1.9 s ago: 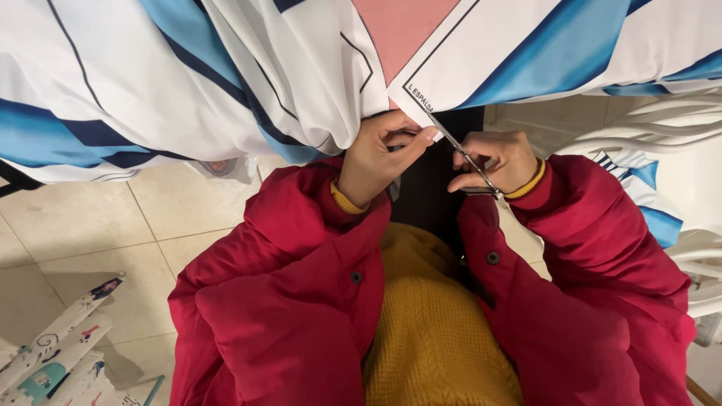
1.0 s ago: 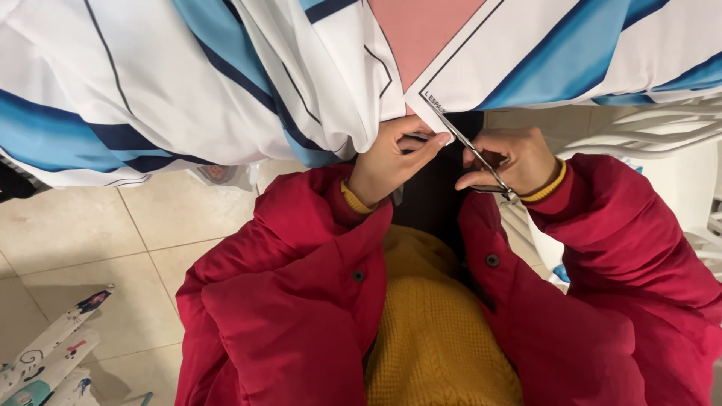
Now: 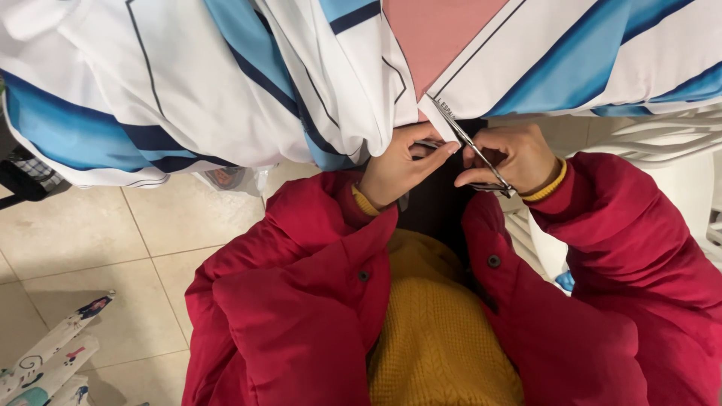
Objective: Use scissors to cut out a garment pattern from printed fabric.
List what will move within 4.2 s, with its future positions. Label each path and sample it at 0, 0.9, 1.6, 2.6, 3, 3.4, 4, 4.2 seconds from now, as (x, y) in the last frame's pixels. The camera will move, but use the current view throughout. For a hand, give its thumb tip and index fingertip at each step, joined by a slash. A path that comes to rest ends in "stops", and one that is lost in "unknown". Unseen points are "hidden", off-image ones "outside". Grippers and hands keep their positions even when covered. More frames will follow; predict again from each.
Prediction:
metal scissors: (474, 150) (515, 189) (541, 210) (540, 176) outside outside outside outside
blue and white striped fabric panel: (570, 56) (497, 73) (497, 73) (641, 32) outside outside outside outside
small white fabric scrap: (438, 121) (410, 149) (232, 183) hidden hidden hidden hidden hidden
left hand: (454, 148)/(457, 144) (415, 136)/(413, 142) (231, 184)/(233, 177) (530, 135)/(537, 127) outside outside (451, 171)/(463, 160) (462, 154)/(470, 129)
right hand: (460, 184)/(475, 160) (492, 210)/(503, 189) (530, 212)/(527, 214) (524, 160)/(586, 157) outside unknown

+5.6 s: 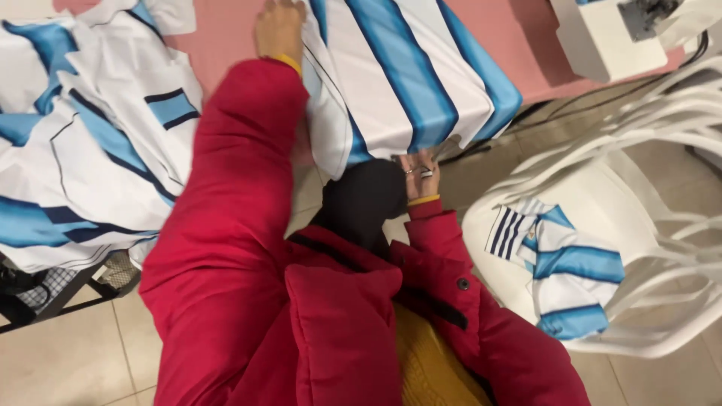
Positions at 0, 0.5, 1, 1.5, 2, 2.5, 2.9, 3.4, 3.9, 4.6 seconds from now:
metal scissors: (420, 170) (456, 236) (418, 212) (418, 183) (502, 192) (557, 182) (604, 173) (545, 229) (410, 289) (387, 297)
blue and white striped fabric panel: (400, 73) (373, 110) (386, 110) (392, 110) (382, 138) (377, 99) (435, 145) (427, 192) (394, 220) (385, 231)
right hand: (424, 152)/(421, 145) (439, 223)/(447, 220) (405, 207)/(413, 203) (406, 175)/(412, 179) (496, 148)/(478, 146) (633, 94)/(610, 104) (632, 144)/(615, 160) (531, 211)/(545, 215) (407, 315)/(405, 298) (383, 327)/(387, 311)

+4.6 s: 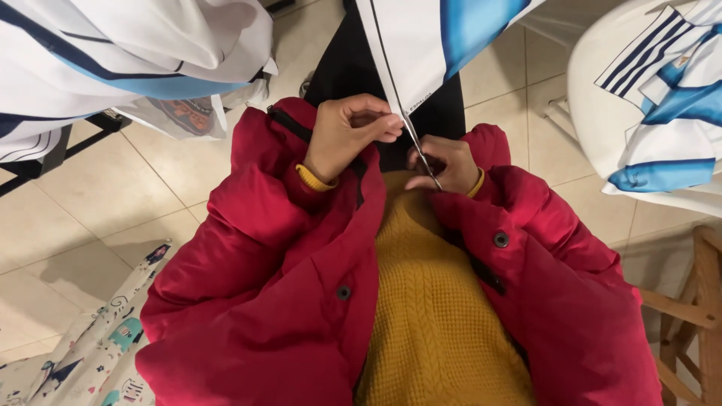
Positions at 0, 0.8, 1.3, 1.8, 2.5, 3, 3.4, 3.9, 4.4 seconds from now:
metal scissors: (417, 147) (426, 148) (426, 144) (429, 145) (426, 141) (426, 139) (427, 139) (426, 133) (426, 128)
blue and white striped fabric panel: (440, 39) (443, 42) (445, 39) (444, 34) (441, 35) (442, 35) (439, 32) (442, 24) (453, 19)
left hand: (392, 117)/(395, 113) (403, 124)/(406, 120) (406, 131)/(407, 126) (410, 131)/(410, 126) (409, 107)/(401, 104) (410, 117)/(405, 113) (412, 116)/(404, 111) (407, 95)/(401, 93) (409, 101)/(401, 99)
right hand: (408, 186)/(415, 164) (413, 191)/(428, 173) (412, 189)/(422, 165) (412, 185)/(430, 167) (412, 188)/(421, 163) (407, 180)/(426, 157) (407, 177)/(428, 158) (410, 178)/(420, 153) (405, 170)/(429, 148)

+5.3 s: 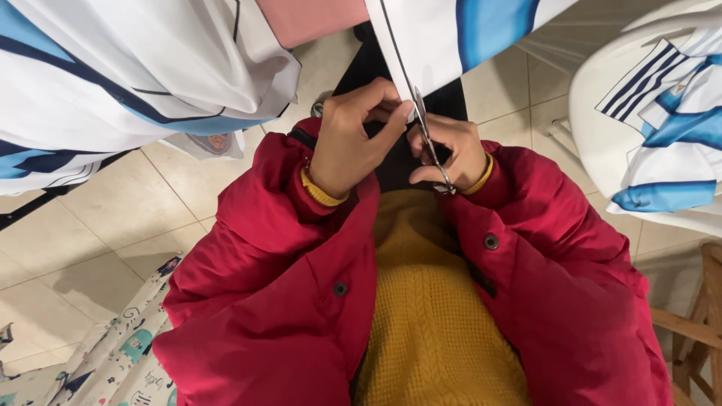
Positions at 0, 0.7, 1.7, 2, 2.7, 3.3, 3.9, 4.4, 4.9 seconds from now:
metal scissors: (428, 138) (428, 136) (429, 123) (427, 123) (432, 122) (428, 107) (433, 110) (442, 80) (438, 75)
blue and white striped fabric panel: (457, 36) (465, 29) (481, 15) (472, 16) outside outside outside outside outside
left hand: (409, 105)/(403, 102) (413, 109)/(407, 106) (416, 95)/(412, 93) (414, 95)/(409, 94) (417, 70)/(411, 72) (415, 71)/(410, 73) (415, 68)/(413, 68) (422, 75)/(417, 76) (417, 72)/(411, 75)
right hand: (407, 181)/(421, 154) (405, 174)/(431, 156) (403, 165)/(428, 143) (400, 164)/(431, 146) (405, 166)/(427, 138) (399, 150)/(421, 127) (405, 156)/(436, 143) (407, 132)/(439, 125) (404, 128)/(441, 127)

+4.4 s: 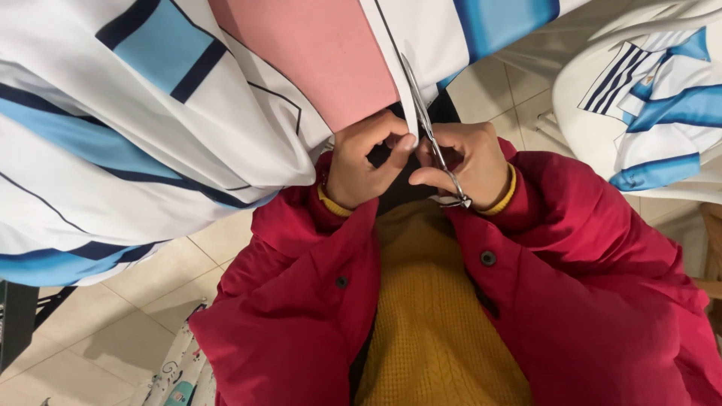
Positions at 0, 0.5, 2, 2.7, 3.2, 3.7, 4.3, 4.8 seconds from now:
metal scissors: (430, 133) (426, 129) (426, 100) outside outside (639, 115) (482, 180) (427, 175)
blue and white striped fabric panel: (468, 32) (465, 23) (486, 3) outside (519, 4) (567, 59) (459, 45) (451, 74)
left hand: (413, 135)/(409, 137) (408, 133)/(404, 135) (410, 141)/(406, 141) (423, 131)/(419, 106) (395, 148)/(384, 166) (442, 199)/(437, 188) (390, 134)/(379, 141) (394, 149)/(393, 145)
right hand: (409, 181)/(434, 168) (405, 176)/(437, 169) (402, 145)/(434, 142) outside outside unknown

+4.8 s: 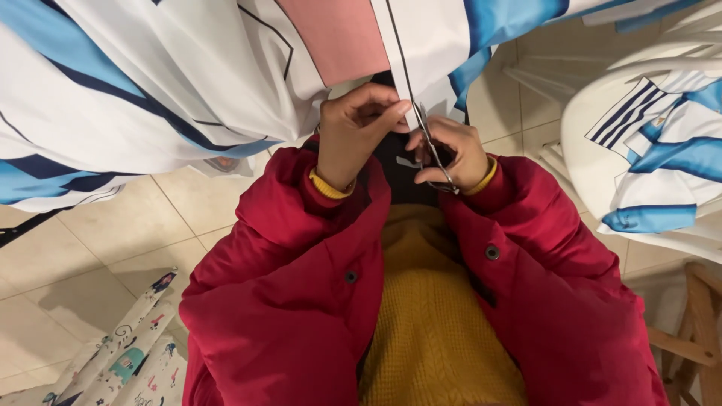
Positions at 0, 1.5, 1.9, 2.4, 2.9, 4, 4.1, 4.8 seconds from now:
metal scissors: (430, 144) (430, 140) (430, 133) (434, 135) (439, 116) (449, 86) (450, 78) (447, 68)
blue and white striped fabric panel: (474, 34) (482, 20) (487, 19) (497, 10) outside outside outside outside
left hand: (403, 104)/(403, 101) (413, 113)/(412, 111) (414, 114)/(413, 109) (417, 114)/(417, 107) (420, 119)/(417, 113) (419, 108)/(418, 100) (417, 109)/(417, 100) (413, 110)/(418, 99)
right hand: (412, 180)/(415, 149) (405, 175)/(411, 136) (404, 169)/(418, 137) (405, 167)/(428, 153) (409, 160)/(432, 139) (422, 141)/(446, 135) (420, 134)/(442, 125) (413, 116)/(447, 117)

